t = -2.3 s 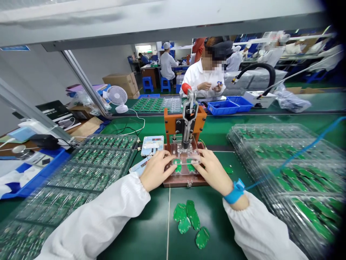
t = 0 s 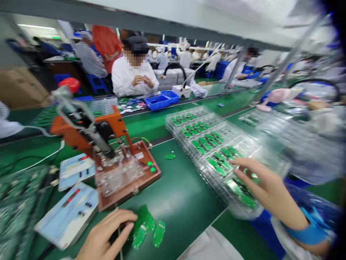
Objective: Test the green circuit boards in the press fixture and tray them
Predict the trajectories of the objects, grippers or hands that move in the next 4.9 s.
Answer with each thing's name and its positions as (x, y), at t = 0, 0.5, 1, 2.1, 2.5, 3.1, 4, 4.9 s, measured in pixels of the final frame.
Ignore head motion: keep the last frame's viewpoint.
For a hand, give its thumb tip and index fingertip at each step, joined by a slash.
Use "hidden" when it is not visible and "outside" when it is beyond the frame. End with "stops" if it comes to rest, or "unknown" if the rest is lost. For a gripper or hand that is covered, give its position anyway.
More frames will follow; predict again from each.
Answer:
red-handled press lever: (69, 86) (69, 86) (69, 86) (69, 86) (61, 105) (32, 173) (73, 164) (77, 164)
green circuit board: (134, 228) (133, 231) (127, 228) (105, 187) stops
green circuit board: (143, 213) (144, 217) (139, 218) (113, 183) stops
right hand: (233, 173)/(228, 165) (147, 226)/(142, 219) (141, 222)/(135, 213) (136, 147)/(132, 146) unknown

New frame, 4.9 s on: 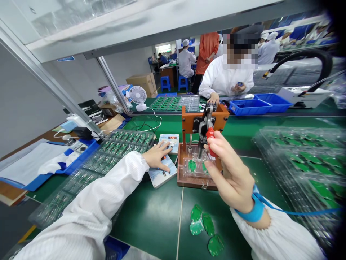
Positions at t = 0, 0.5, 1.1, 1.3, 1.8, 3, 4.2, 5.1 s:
left hand: (169, 172)/(172, 148) (165, 172)/(167, 147) (165, 175)/(168, 148) (166, 167)/(168, 146) (151, 143)/(143, 147) (152, 144)/(144, 148) stops
right hand: (207, 164)/(211, 146) (207, 163)/(212, 145) (207, 163)/(211, 145) (207, 163)/(210, 145) (210, 159)/(213, 142) (210, 157)/(210, 141) stops

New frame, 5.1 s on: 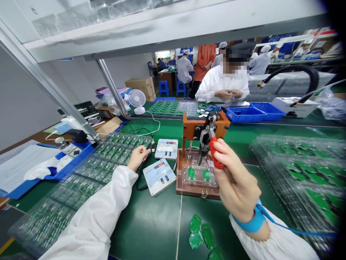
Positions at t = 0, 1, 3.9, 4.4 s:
red-handled press lever: (217, 153) (211, 93) stops
left hand: (152, 150)/(144, 154) (157, 151)/(153, 153) (202, 225)/(207, 223) (191, 229)/(200, 225)
right hand: (213, 166)/(216, 153) (232, 119)/(230, 111) outside (213, 254)/(205, 231)

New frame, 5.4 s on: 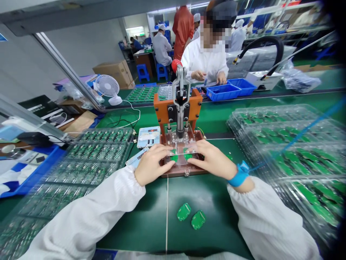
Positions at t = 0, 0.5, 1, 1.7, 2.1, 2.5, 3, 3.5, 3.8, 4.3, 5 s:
red-handled press lever: (176, 66) (176, 66) (176, 67) (181, 124) stops
left hand: (173, 161)/(175, 156) (161, 156)/(164, 147) (124, 139)/(122, 148) (128, 141)/(125, 150) (129, 141)/(127, 150) (151, 157)/(149, 140) (153, 165)/(153, 142) (153, 164)/(152, 140) (147, 167)/(147, 142) (147, 171)/(148, 143) (128, 139)/(121, 145)
right hand: (188, 160)/(184, 153) (199, 142)/(194, 141) (178, 44)/(171, 63) (185, 136)/(162, 116) (182, 147)/(173, 138) (181, 153)/(178, 138) (181, 154)/(177, 137) (180, 154)/(177, 137) (181, 154)/(176, 137) (180, 154)/(177, 138) (183, 150)/(175, 136)

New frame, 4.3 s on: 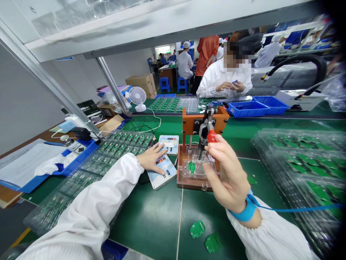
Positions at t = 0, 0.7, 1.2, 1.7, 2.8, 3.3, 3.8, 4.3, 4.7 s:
left hand: (164, 176)/(167, 149) (151, 143)/(144, 147) (151, 144)/(144, 149) stops
right hand: (205, 165)/(210, 150) (209, 162)/(208, 148) (210, 160)/(208, 145) (207, 164)/(210, 147) (206, 164)/(212, 147) (207, 163)/(212, 147) (207, 163)/(213, 147) (206, 162)/(213, 147) (213, 156)/(208, 146)

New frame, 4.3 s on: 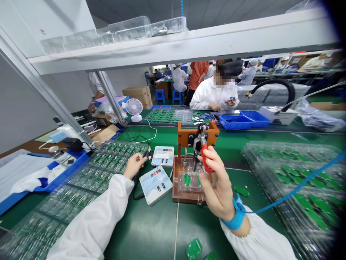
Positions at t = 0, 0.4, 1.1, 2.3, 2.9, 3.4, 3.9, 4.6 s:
red-handled press lever: (207, 159) (206, 159) (202, 103) (200, 105) stops
green circuit board: (200, 181) (200, 181) (200, 181) hidden outside outside hidden hidden
green circuit board: (211, 257) (211, 257) (211, 257) (211, 257) (211, 257) (211, 257) (211, 257) (211, 249)
right hand: (201, 175)/(206, 162) (207, 170)/(202, 161) (199, 92)/(194, 100) (202, 229)/(194, 215) outside outside outside (211, 257)/(205, 240)

